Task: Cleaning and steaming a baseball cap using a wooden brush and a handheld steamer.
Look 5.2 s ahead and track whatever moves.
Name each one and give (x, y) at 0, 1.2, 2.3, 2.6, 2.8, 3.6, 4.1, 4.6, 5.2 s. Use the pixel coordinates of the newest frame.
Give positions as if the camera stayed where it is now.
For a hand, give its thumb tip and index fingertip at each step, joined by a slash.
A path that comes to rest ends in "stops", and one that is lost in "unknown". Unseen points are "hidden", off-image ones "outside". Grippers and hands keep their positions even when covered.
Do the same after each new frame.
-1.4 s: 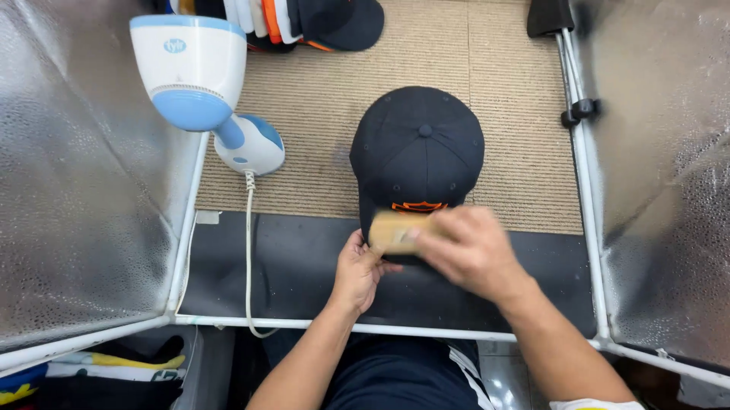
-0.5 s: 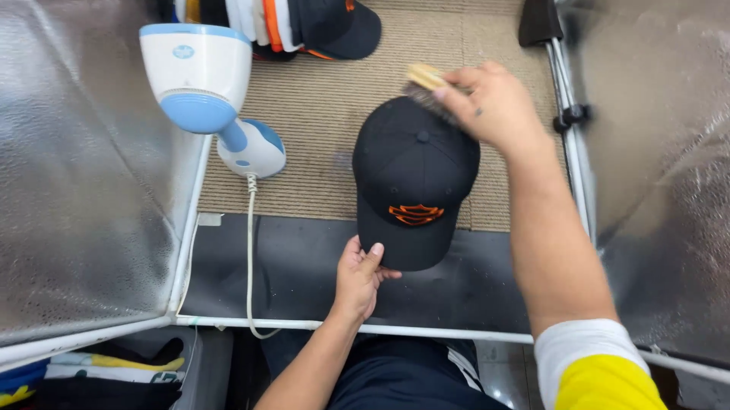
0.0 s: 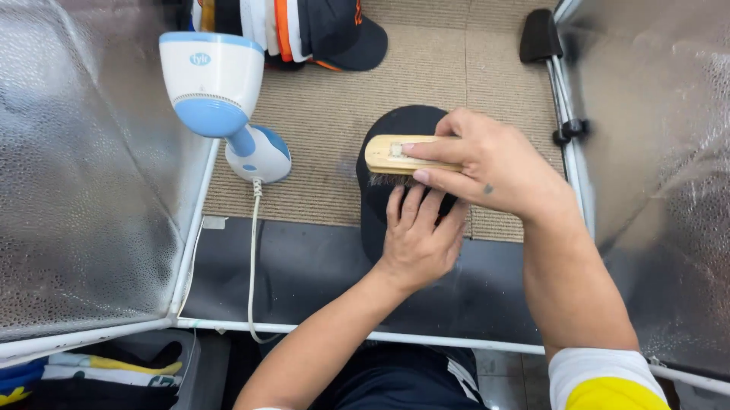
wooden brush: (411, 157) (426, 100) (494, 186) (484, 127) (428, 135) (511, 172) (440, 121) (468, 122) (475, 111)
left hand: (457, 220)/(465, 201) (446, 218)/(462, 194) (449, 222)/(463, 199) (449, 225)/(465, 201) (448, 224)/(463, 200) (465, 224)/(458, 185) (439, 149)/(431, 95) (460, 147)/(452, 101) (461, 109)/(455, 100)
right hand: (423, 164)/(412, 135) (433, 105)/(424, 96) (507, 178)/(509, 163) (487, 145)/(492, 131) (447, 148)/(445, 123) (513, 175)/(526, 161) (409, 196)/(430, 168) (411, 198)/(418, 183) (415, 190)/(417, 177)

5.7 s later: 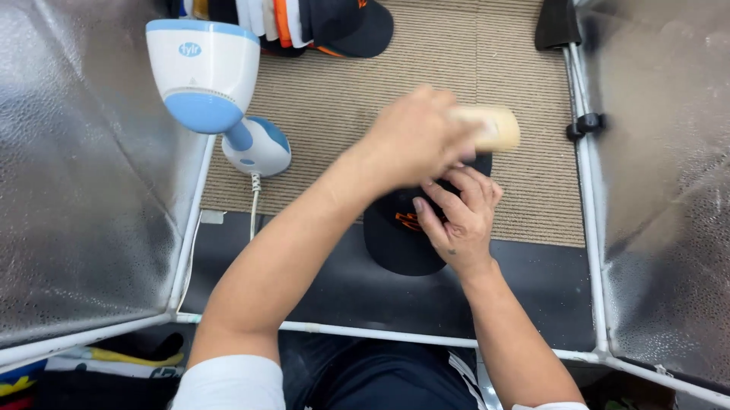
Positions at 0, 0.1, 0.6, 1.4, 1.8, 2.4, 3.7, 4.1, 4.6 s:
wooden brush: (481, 129) (416, 87) (389, 102) (417, 149) (357, 179) (359, 124) (436, 136) (468, 126) (475, 110)
left hand: (466, 139)/(469, 120) (414, 104)/(409, 99) (385, 127)/(374, 112) (411, 178)/(391, 145) (350, 187)/(334, 164) (386, 157)/(364, 128) (419, 144)/(417, 117) (451, 136)/(448, 110) (477, 104)/(467, 103)
right hand: (416, 199)/(424, 185) (416, 197)/(423, 181) (417, 197)/(422, 181) (416, 196)/(423, 182) (416, 196)/(421, 181) (415, 200)/(434, 184) (410, 205)/(435, 192) stops

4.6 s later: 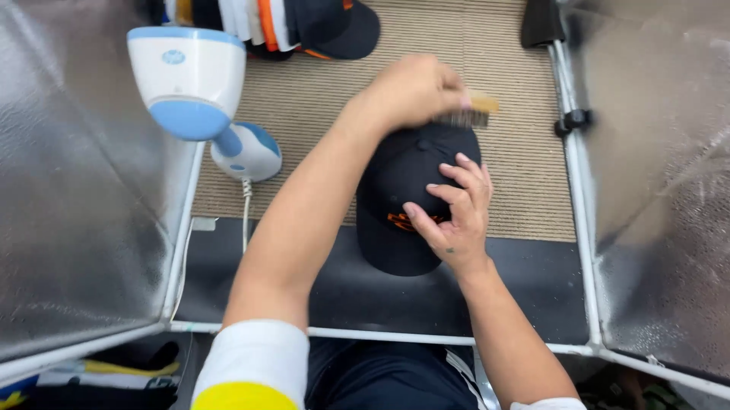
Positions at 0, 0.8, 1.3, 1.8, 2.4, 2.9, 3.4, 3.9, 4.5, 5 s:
wooden brush: (465, 109) (370, 143) (370, 176) (388, 163) (426, 114) (485, 167) (513, 170) (555, 207) (523, 218) (528, 176)
left hand: (468, 103)/(457, 102) (372, 177)/(355, 150) (368, 216)/(351, 185) (419, 224)/(416, 207) (341, 156)/(336, 141) (406, 102)/(415, 95) (407, 97)/(419, 89) (407, 99)/(419, 91) (405, 103)/(418, 93) (402, 99)/(413, 91)
right hand: (409, 205)/(431, 192) (408, 203)/(432, 189) (405, 220)/(432, 174) (407, 185)/(392, 152) (440, 142)/(433, 111) (489, 162)/(484, 147) (505, 184)/(524, 156) (527, 229)/(541, 214) (508, 248)/(523, 230) (543, 170)/(535, 173)

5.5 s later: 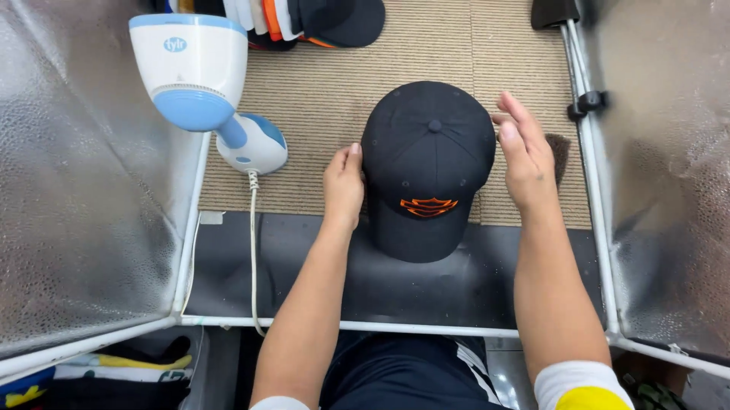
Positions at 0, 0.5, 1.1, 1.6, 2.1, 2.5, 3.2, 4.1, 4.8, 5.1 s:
white and blue handheld steamer: (219, 116) (219, 116) (214, 108) (256, 109) (316, 47) (354, 12) (420, 9) outside (325, 39) (268, 103)
left hand: (356, 142)/(365, 145) (361, 136)/(367, 154) (264, 126)/(204, 129) (276, 101)/(239, 75) (349, 74)/(322, 29) (379, 53)/(370, 24) (432, 75)/(447, 56) (369, 36)/(365, 28) (371, 64)/(374, 66) (313, 111)/(306, 83)
right hand: (505, 123)/(506, 95) (472, 106)/(465, 84) (470, 109)/(470, 84) (474, 113)/(477, 89) (425, 175)/(431, 156) (421, 175)/(429, 156) (420, 179)/(429, 160) (421, 178)/(430, 162) (423, 179)/(432, 160) (441, 117)/(440, 105)

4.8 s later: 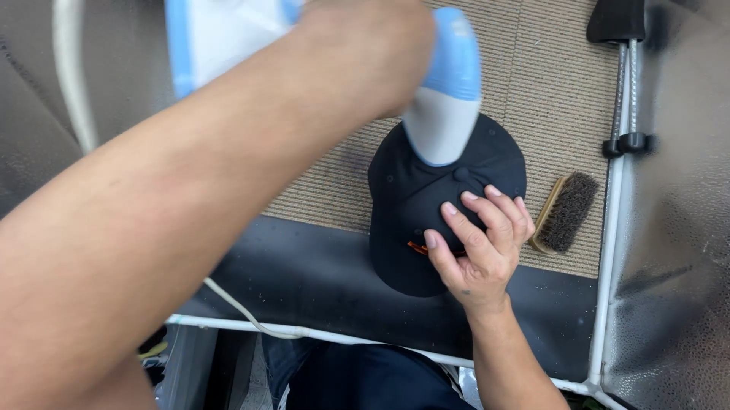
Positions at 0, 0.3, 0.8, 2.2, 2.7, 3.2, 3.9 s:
white and blue handheld steamer: (342, 51) (271, 136) (292, 153) (332, 101) (323, 98) (302, 81) (275, 91)
left hand: (393, 75)/(396, 76) (317, 134)/(313, 97) (313, 152)/(326, 123) (356, 111)/(355, 102) (344, 106)/(340, 95) (359, 78)/(372, 51) (324, 98)/(326, 75)
right hand: (431, 228)/(445, 208) (465, 166)/(466, 148) (470, 146)/(463, 112) (469, 150)/(461, 118) (469, 151)/(470, 113) (486, 149)/(483, 114) (485, 148)/(478, 114)

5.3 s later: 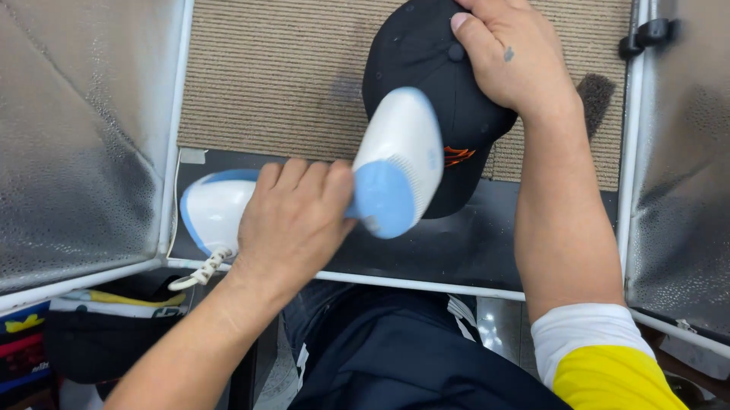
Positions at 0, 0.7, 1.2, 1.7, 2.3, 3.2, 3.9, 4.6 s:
white and blue handheld steamer: (325, 199) (355, 201) (315, 151) (280, 116) (286, 176) (561, 199) (559, 197) (563, 210)
left hand: (351, 215)/(336, 178) (355, 184)/(370, 180) (336, 167)/(303, 121) (309, 111)/(308, 108) (315, 171)/(315, 157) (509, 112)/(481, 70) (469, 31)/(464, 8) (475, 36)/(471, 29)
right hand: (463, 22)/(451, 1) (463, 19)/outside (462, 22)/outside (462, 21)/outside (464, 19)/outside (574, 195)/(550, 175) (599, 158)/(529, 170) (583, 171)/(523, 186)

